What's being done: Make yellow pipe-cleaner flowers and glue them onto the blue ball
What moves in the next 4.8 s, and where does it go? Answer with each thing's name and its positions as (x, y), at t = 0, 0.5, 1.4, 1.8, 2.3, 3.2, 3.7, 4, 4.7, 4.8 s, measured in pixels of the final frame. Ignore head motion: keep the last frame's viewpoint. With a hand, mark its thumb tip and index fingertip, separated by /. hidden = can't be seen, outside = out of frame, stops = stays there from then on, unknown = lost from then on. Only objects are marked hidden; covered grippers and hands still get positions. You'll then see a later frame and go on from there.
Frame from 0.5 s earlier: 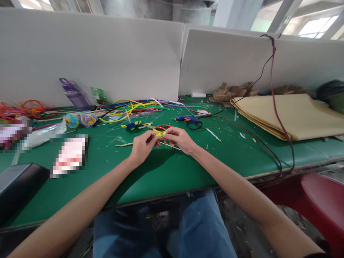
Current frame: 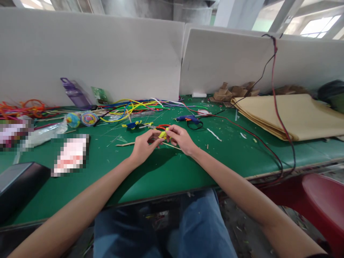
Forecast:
small yellow pipe-cleaner flower: (163, 135) (164, 137) (164, 138) (161, 136) (162, 137) (162, 136) (162, 135) (162, 139) stops
left hand: (164, 139)/(163, 134) (164, 141)/(164, 136) (166, 142)/(164, 137) (163, 139)/(161, 137) (161, 140)/(162, 140) (162, 138)/(161, 137) (163, 137)/(164, 137) (163, 141)/(164, 142) stops
right hand: (166, 132)/(167, 134) (166, 132)/(166, 135) (165, 134)/(167, 135) (166, 135)/(161, 137) (167, 137)/(160, 138) (165, 135)/(163, 135) (165, 135)/(165, 138) (164, 139)/(166, 141) (166, 142)/(168, 145) (166, 141)/(168, 143)

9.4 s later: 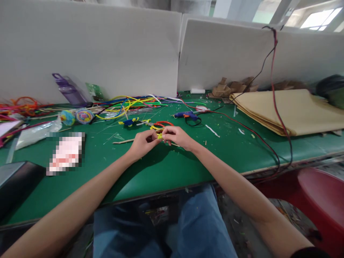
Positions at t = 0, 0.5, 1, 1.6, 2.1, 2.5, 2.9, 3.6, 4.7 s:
left hand: (161, 140)/(156, 143) (162, 142)/(157, 145) (161, 138)/(158, 139) (161, 137)/(157, 142) (161, 138)/(158, 141) (160, 137)/(157, 137) (159, 134)/(159, 135) (157, 138)/(158, 140) (160, 143)/(160, 145)

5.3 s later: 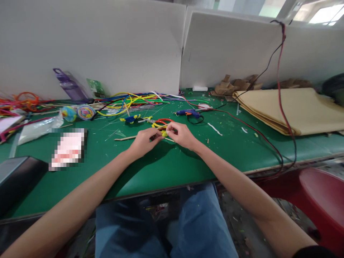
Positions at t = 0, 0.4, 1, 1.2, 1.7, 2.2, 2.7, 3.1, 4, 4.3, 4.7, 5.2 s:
left hand: (163, 138)/(161, 139) (163, 138)/(160, 140) (163, 139)/(161, 140) (163, 138)/(161, 140) (163, 137)/(162, 137) (163, 134)/(163, 131) (161, 135)/(160, 138) (162, 133)/(162, 134) (160, 130)/(160, 131) (159, 130)/(160, 123) (158, 127)/(161, 129) (161, 133)/(162, 134)

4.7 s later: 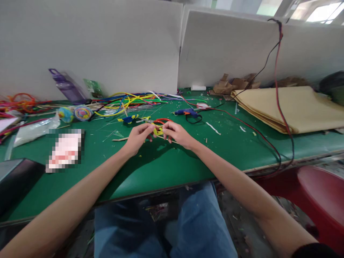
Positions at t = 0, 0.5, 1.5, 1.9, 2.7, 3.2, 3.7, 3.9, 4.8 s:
small yellow pipe-cleaner flower: (159, 131) (160, 131) (160, 135) stops
left hand: (156, 127)/(159, 129) (159, 133)/(160, 134) (162, 137)/(160, 139) (160, 138)/(159, 141) (159, 141)/(158, 143) (159, 141)/(157, 143) (158, 142)/(157, 143) (158, 141)/(157, 143) (162, 141)/(161, 143)
right hand: (162, 130)/(164, 132) (162, 129)/(164, 131) (163, 132)/(160, 135) (163, 134)/(161, 137) (160, 136)/(162, 138) stops

